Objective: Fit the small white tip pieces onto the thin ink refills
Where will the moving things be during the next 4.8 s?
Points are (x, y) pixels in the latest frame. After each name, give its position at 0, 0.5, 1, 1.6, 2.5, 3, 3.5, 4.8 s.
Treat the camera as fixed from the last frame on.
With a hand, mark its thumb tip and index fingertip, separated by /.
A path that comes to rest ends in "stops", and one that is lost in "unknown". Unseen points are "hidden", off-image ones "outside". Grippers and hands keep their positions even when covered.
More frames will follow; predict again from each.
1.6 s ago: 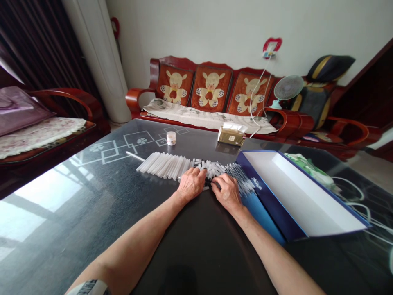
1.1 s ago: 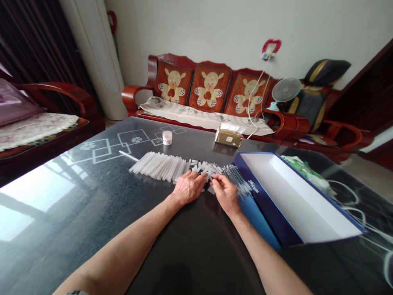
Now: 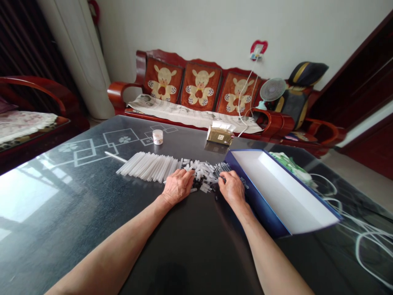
translucent white pen barrel: hidden hidden hidden (167, 180) (166, 182) hidden hidden (183, 174)
thin ink refill: hidden hidden hidden (221, 170) (201, 176) hidden hidden hidden
left hand: (193, 177)/(193, 173) (193, 177)/(194, 173) (193, 177)/(193, 174) (193, 176)/(192, 173) (195, 179)/(193, 179) (196, 175)/(202, 169) (190, 171)/(196, 165) (198, 175)/(199, 172)
right hand: (220, 178)/(219, 176) (222, 181)/(223, 182) (226, 178)/(225, 180) (218, 170)/(214, 169) (211, 172)/(208, 170) (210, 170)/(210, 171) (201, 175)/(195, 170) (206, 173)/(202, 170)

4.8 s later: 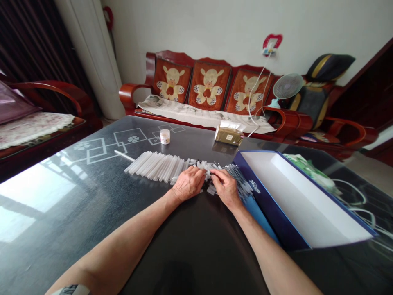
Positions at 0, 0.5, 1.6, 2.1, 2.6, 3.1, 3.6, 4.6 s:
translucent white pen barrel: (189, 175) (190, 173) (191, 175) (191, 175) (192, 175) (192, 175) (192, 175) (191, 159)
left hand: (205, 176)/(206, 173) (204, 177)/(205, 176) (207, 177)/(206, 176) (208, 177)/(206, 176) (208, 178)/(207, 178) (208, 179)/(207, 178) (209, 180)/(208, 179) (193, 163)/(195, 155)
right hand: (213, 175)/(209, 171) (210, 177)/(208, 173) (211, 175)/(209, 177) (212, 178)/(211, 177) (212, 178)/(211, 178) (212, 177)/(211, 179) (213, 177)/(211, 183) (210, 178)/(206, 176)

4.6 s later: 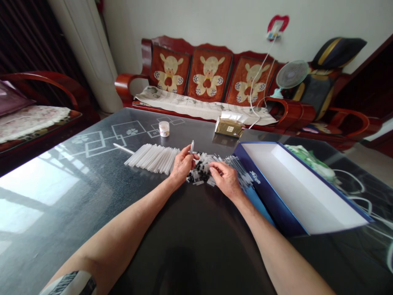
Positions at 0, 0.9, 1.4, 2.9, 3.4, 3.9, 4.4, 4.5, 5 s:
translucent white pen barrel: (192, 151) (196, 160) hidden (208, 167) (216, 163) hidden hidden hidden hidden
left hand: (194, 155)/(195, 147) (199, 159)/(200, 154) (206, 169)/(207, 165) (206, 169)/(206, 169) (205, 167)/(207, 154) (197, 164)/(204, 155) (197, 164)/(203, 159) stops
right hand: (211, 169)/(207, 168) (210, 172)/(206, 169) (220, 163)/(216, 163) (213, 165)/(213, 166) (223, 164)/(218, 164) (265, 164)/(267, 166) (259, 163)/(262, 169) (261, 158)/(260, 164) (218, 169)/(213, 167)

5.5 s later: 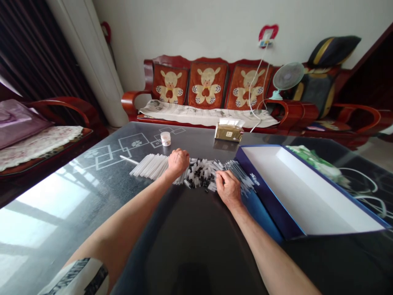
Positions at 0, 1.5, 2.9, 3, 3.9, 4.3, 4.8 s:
translucent white pen barrel: hidden (190, 158) (185, 175) (185, 175) (185, 177) stops
thin ink refill: hidden hidden hidden hidden hidden (218, 160) (222, 169)
left hand: (186, 156)/(187, 157) (192, 152)/(191, 156) (208, 175)/(209, 171) (208, 175)/(209, 171) (209, 176)/(210, 172) (207, 172)/(207, 166) (207, 172)/(206, 169)
right hand: (219, 175)/(214, 174) (212, 178)/(209, 172) (230, 180)/(228, 179) (230, 180)/(228, 179) (230, 179)/(232, 182) (228, 168)/(227, 168) (241, 171)/(235, 170)

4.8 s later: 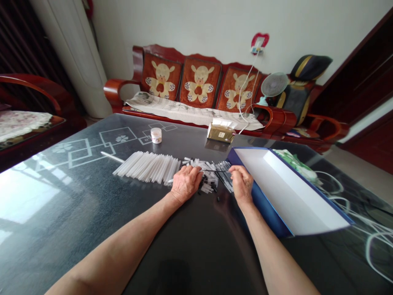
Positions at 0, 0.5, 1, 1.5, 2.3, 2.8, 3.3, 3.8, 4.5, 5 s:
left hand: (201, 173)/(200, 170) (202, 174)/(201, 171) (203, 176)/(202, 172) (202, 177)/(208, 169) (198, 175)/(204, 167) (200, 175)/(203, 167) (204, 177)/(206, 172) (203, 178)/(206, 172) (198, 172)/(200, 166) (194, 167)/(196, 162)
right hand: (236, 173)/(230, 171) (237, 173)/(231, 173) (237, 173)/(231, 173) (217, 169)/(220, 168) (206, 189)/(204, 187) (207, 180)/(207, 179) (213, 171)/(215, 169) (211, 172)/(212, 171) (200, 191)/(201, 194) (193, 199)/(193, 202)

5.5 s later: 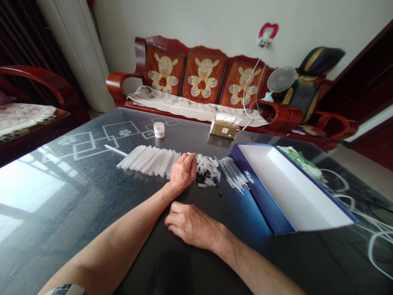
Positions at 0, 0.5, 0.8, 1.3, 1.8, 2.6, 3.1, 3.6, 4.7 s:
translucent white pen barrel: (178, 175) (179, 175) (179, 175) (192, 168) (191, 169) (192, 168) (192, 168) (193, 168) (202, 157)
left hand: (195, 160)/(197, 155) (203, 169)/(205, 163) (205, 172)/(208, 167) (206, 172)/(207, 168) (206, 172)/(207, 169) (207, 172)/(208, 168) (207, 173)/(208, 169) (208, 173)/(208, 169) (202, 160)/(201, 163)
right hand: (169, 226)/(171, 230) (215, 169)/(215, 166) (214, 170)/(214, 165) (212, 169)/(211, 167) (210, 169)/(210, 167) (214, 167)/(211, 172) (213, 169)/(211, 173) (213, 169)/(211, 173) (220, 163)/(215, 169)

